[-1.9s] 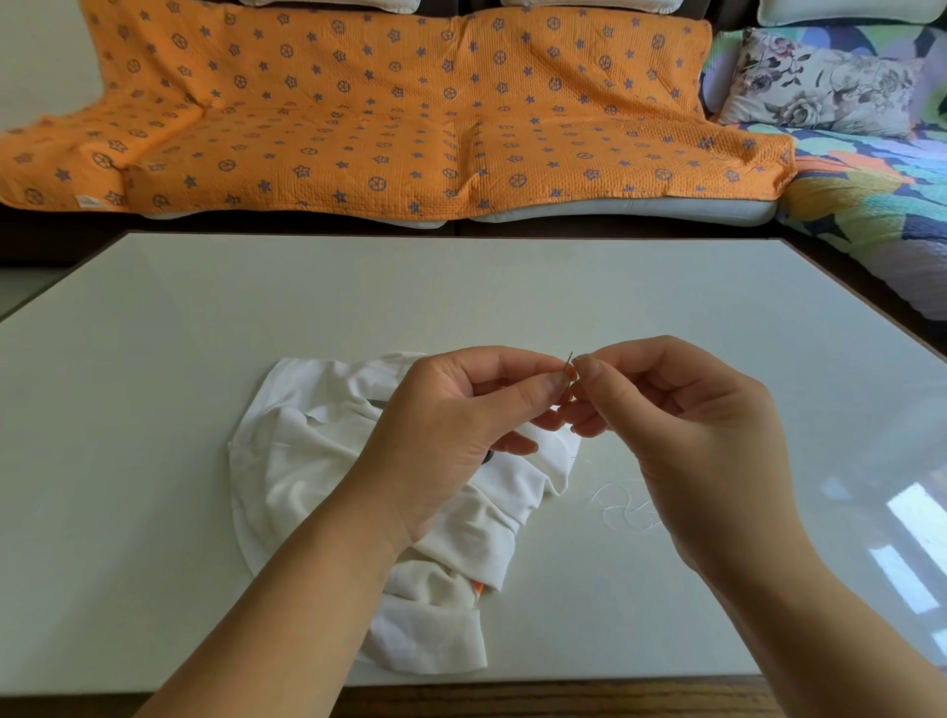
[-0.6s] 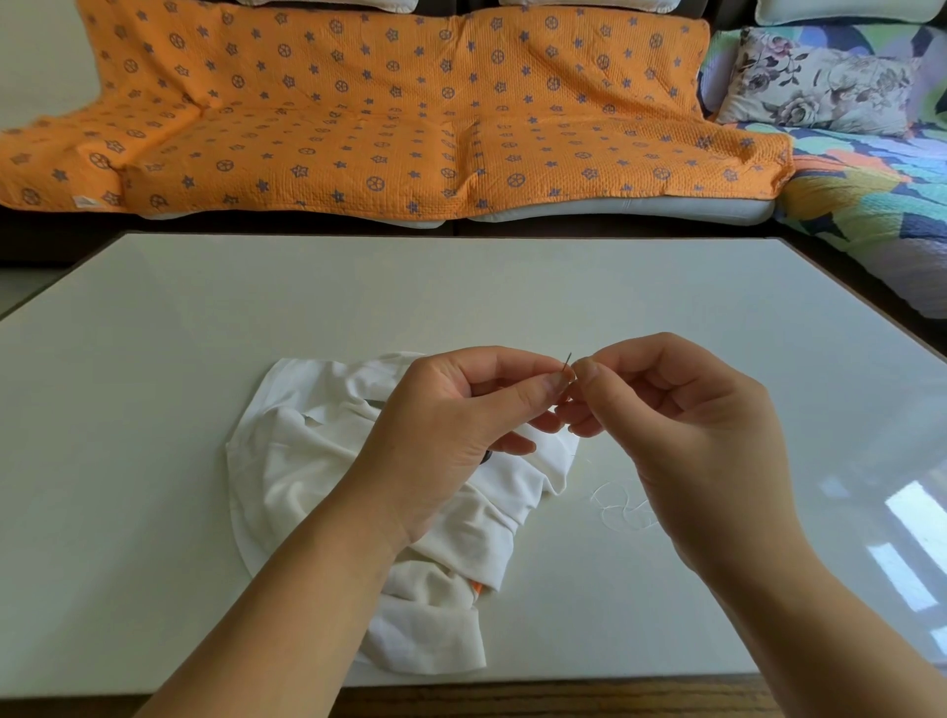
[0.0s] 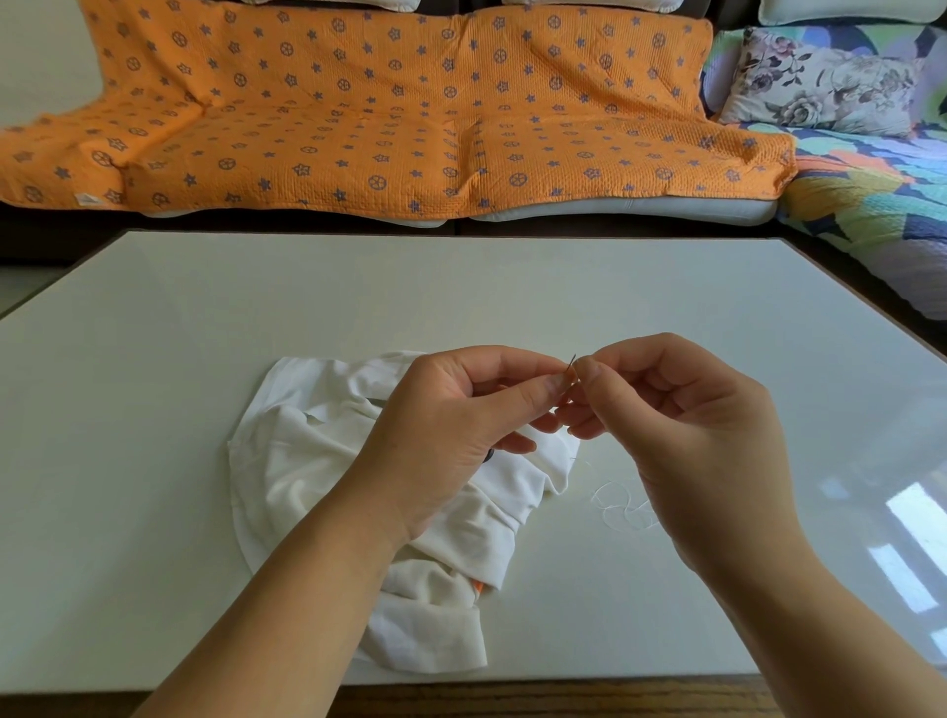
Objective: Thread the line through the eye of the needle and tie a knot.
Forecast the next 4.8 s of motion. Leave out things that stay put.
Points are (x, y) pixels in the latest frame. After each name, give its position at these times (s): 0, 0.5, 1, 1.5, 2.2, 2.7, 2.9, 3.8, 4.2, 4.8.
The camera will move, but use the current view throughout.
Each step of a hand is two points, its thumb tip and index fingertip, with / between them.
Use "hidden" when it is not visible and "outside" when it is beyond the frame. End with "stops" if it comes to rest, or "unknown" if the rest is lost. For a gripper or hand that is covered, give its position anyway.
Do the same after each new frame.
sewing needle: (570, 366) (569, 370) (560, 356) (535, 339) (566, 359) (587, 368) (590, 369) (597, 374) stops
left hand: (564, 383)/(578, 377) (565, 382)/(580, 376) (559, 377)/(574, 374) (552, 359)/(552, 356) (577, 381)/(577, 375) (591, 391)/(599, 383) (593, 391)/(603, 385) (603, 397)/(606, 389) stops
right hand: (585, 372)/(579, 386) (582, 368)/(571, 382) (587, 362)/(570, 371) (580, 369)/(569, 383) (609, 381)/(594, 397) (606, 380)/(603, 380) (606, 383)/(601, 383) (604, 387)/(600, 391) stops

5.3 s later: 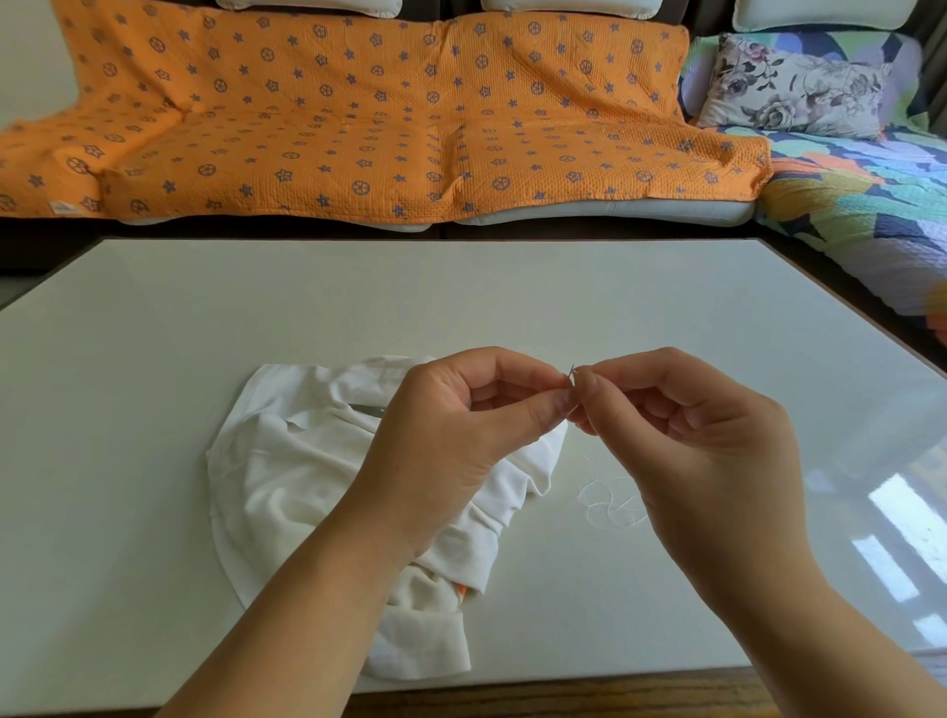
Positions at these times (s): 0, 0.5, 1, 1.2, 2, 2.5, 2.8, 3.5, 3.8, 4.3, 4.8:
sewing needle: (571, 378) (571, 382) (570, 383) (567, 389) (555, 416) (552, 427) (548, 432) (556, 410) (559, 400) (556, 391) (556, 391)
left hand: (575, 397)/(578, 387) (579, 400)/(583, 392) (582, 403)/(582, 397) (579, 399)/(583, 396) (553, 370)/(545, 310) (555, 375)/(560, 302) (541, 379)/(549, 297) (573, 421)/(543, 308) (563, 413)/(545, 336) (553, 409)/(538, 331) (554, 406)/(539, 330)
right hand: (578, 387)/(576, 393) (577, 389)/(574, 392) (579, 391)/(571, 392) (573, 387)/(570, 391) (577, 386)/(556, 400) (565, 397)/(547, 418) (556, 399)/(538, 424) (573, 400)/(543, 427) (582, 391)/(556, 403) (591, 400)/(553, 380) (589, 392)/(555, 381)

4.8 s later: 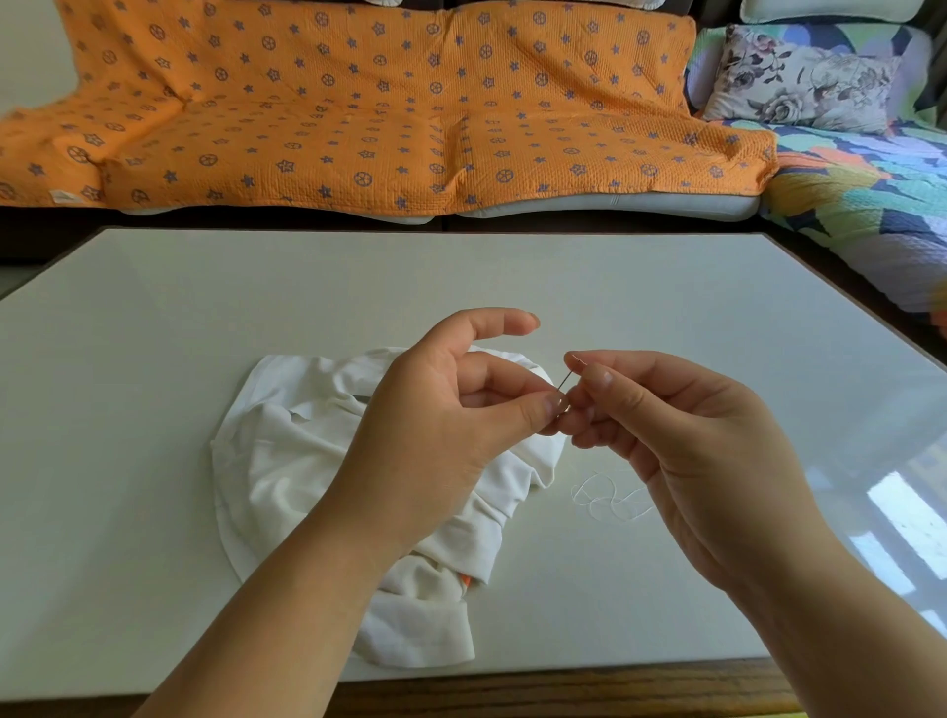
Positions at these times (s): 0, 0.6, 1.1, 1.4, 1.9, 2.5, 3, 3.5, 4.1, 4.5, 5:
sewing needle: (564, 382) (570, 371) (577, 367) (575, 362) (576, 362) (576, 363) (571, 357) (519, 338) (525, 357) (531, 356) (567, 363)
left hand: (562, 398)/(547, 321) (568, 397)/(560, 342) (581, 394)/(562, 332) (582, 388)/(558, 326) (585, 387)/(558, 323) (588, 384)/(560, 325) (576, 380)/(553, 324) (564, 371)/(561, 323) (558, 377)/(562, 368) (565, 391)/(570, 358) (584, 404)/(587, 378)
right hand: (599, 383)/(563, 372) (607, 371)/(580, 375) (601, 369)/(596, 362) (600, 365)/(593, 356) (598, 360)/(591, 354) (593, 363)/(587, 356) (595, 362)/(587, 347) (572, 377)/(546, 376) (571, 403)/(540, 400) (587, 363)/(573, 381) (587, 356)/(597, 374)

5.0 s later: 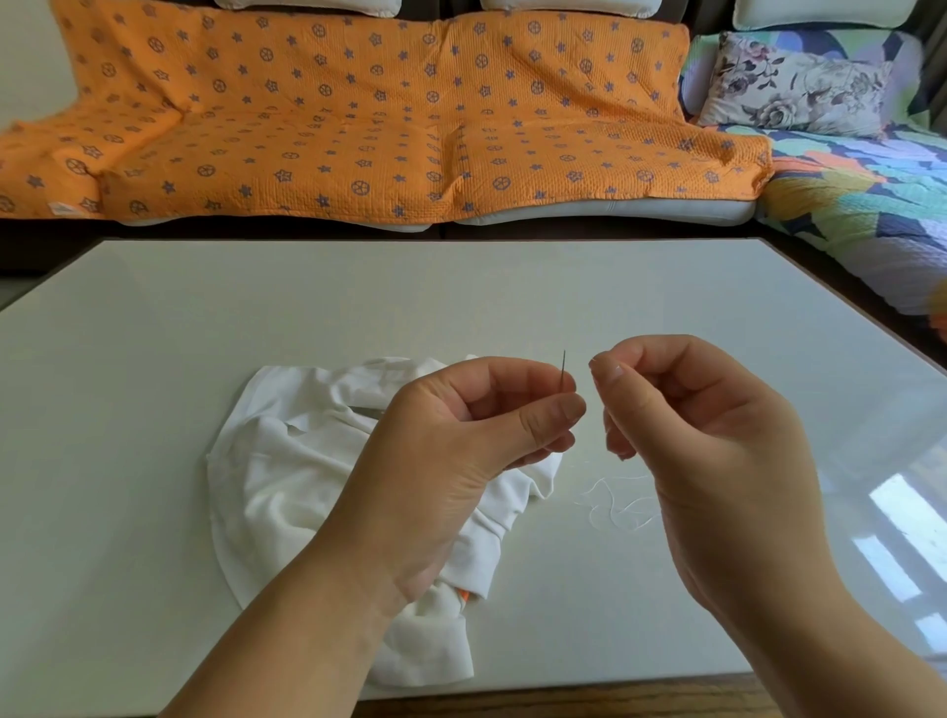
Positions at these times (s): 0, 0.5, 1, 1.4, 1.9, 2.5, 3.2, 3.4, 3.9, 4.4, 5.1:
sewing needle: (562, 376) (572, 375) (573, 378) (575, 380) (577, 382) (574, 384) (571, 390) (571, 392) (537, 443) (555, 425) (536, 448)
white thread: (617, 505) (616, 503) (617, 502) (614, 503) (614, 503) (614, 503) (612, 505) (611, 504) (605, 505) (592, 510) (593, 505)
left hand: (580, 417)/(583, 391) (590, 420)/(600, 393) (590, 418)/(598, 390) (588, 418)/(592, 395) (588, 419)/(590, 400) (583, 414)/(589, 396) (587, 413)/(587, 390) (609, 412)/(578, 372) (548, 381)/(552, 302) (530, 383)/(524, 300) (567, 403)/(538, 311)
right hand: (583, 369)/(593, 387) (588, 381)/(590, 401) (589, 384)/(594, 407) (578, 378)/(590, 407) (590, 381)/(588, 400) (587, 379)/(575, 389) (590, 384)/(572, 385) (593, 381)/(570, 395) (570, 401)/(540, 422) (574, 410)/(557, 425) (554, 399)/(551, 421)

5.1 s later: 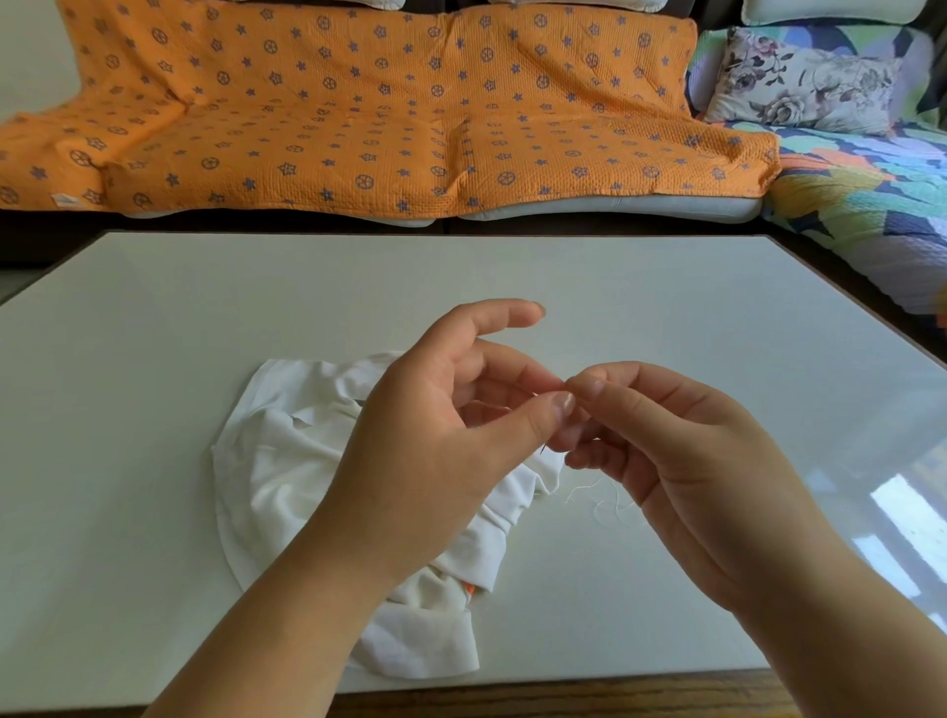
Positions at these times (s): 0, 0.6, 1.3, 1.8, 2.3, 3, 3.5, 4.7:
sewing needle: (546, 443) hidden hidden (613, 363) (610, 358) hidden hidden hidden
white thread: (604, 500) (599, 502) (596, 501) (624, 501) (628, 501) hidden hidden (620, 502)
left hand: (578, 398)/(550, 304) (557, 388)/(565, 297) (523, 376)/(516, 313) (491, 360)/(483, 304) (460, 340)/(429, 301) (562, 404)/(563, 401) (542, 394)/(564, 396) (493, 382)/(503, 387)
right hand: (566, 393)/(561, 415) (559, 413)/(550, 438) (598, 384)/(570, 359) (632, 362)/(600, 344) (631, 359)/(609, 341) (556, 419)/(547, 331) (562, 450)/(557, 337) (632, 374)/(636, 291)

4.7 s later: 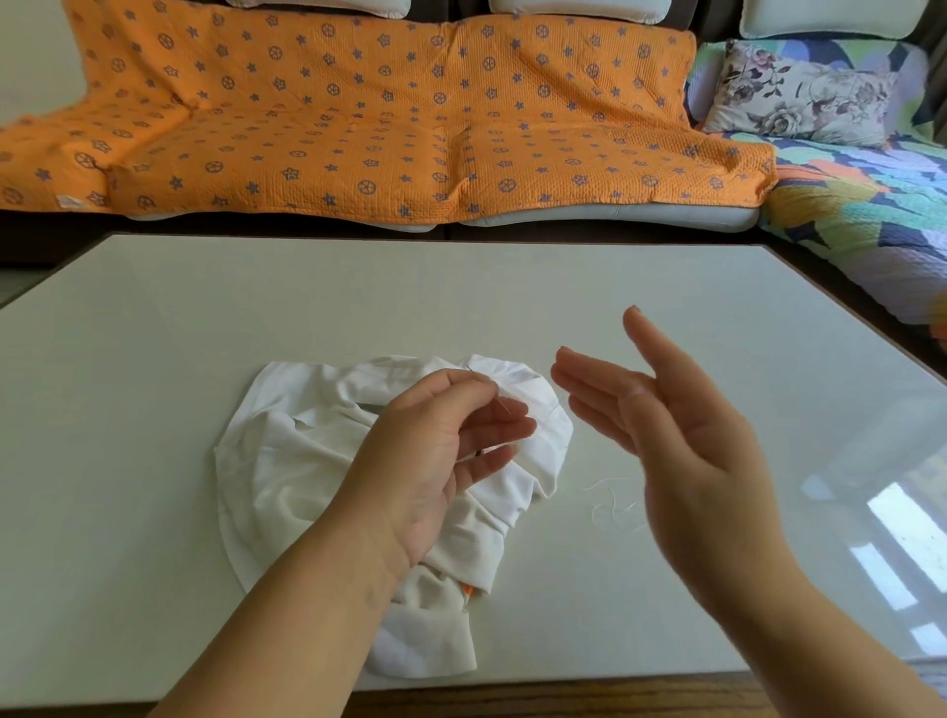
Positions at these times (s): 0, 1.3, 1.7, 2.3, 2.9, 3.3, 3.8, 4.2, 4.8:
sewing needle: hidden (527, 391) (552, 431) (644, 444) (759, 451) (820, 479) (864, 498) (791, 478) (779, 483)
white thread: (616, 505) (632, 508) (633, 513) (683, 484) (788, 529) (794, 627) hidden hidden hidden
left hand: (492, 387)/(502, 392) (527, 401)/(546, 411) (555, 437)/(572, 454) (657, 466)/(660, 470) (778, 500)/(785, 487) (874, 556)/(845, 510) (885, 536)/(894, 551) (820, 518)/(811, 523) (796, 521)/(793, 521)
right hand: (628, 381)/(633, 300) (639, 390)/(628, 354) (574, 452)/(544, 441) (684, 463)/(670, 479) (814, 502)/(767, 510) (893, 498)/(824, 508) (909, 514)/(879, 533) (827, 492)/(806, 500) (807, 491)/(789, 496)

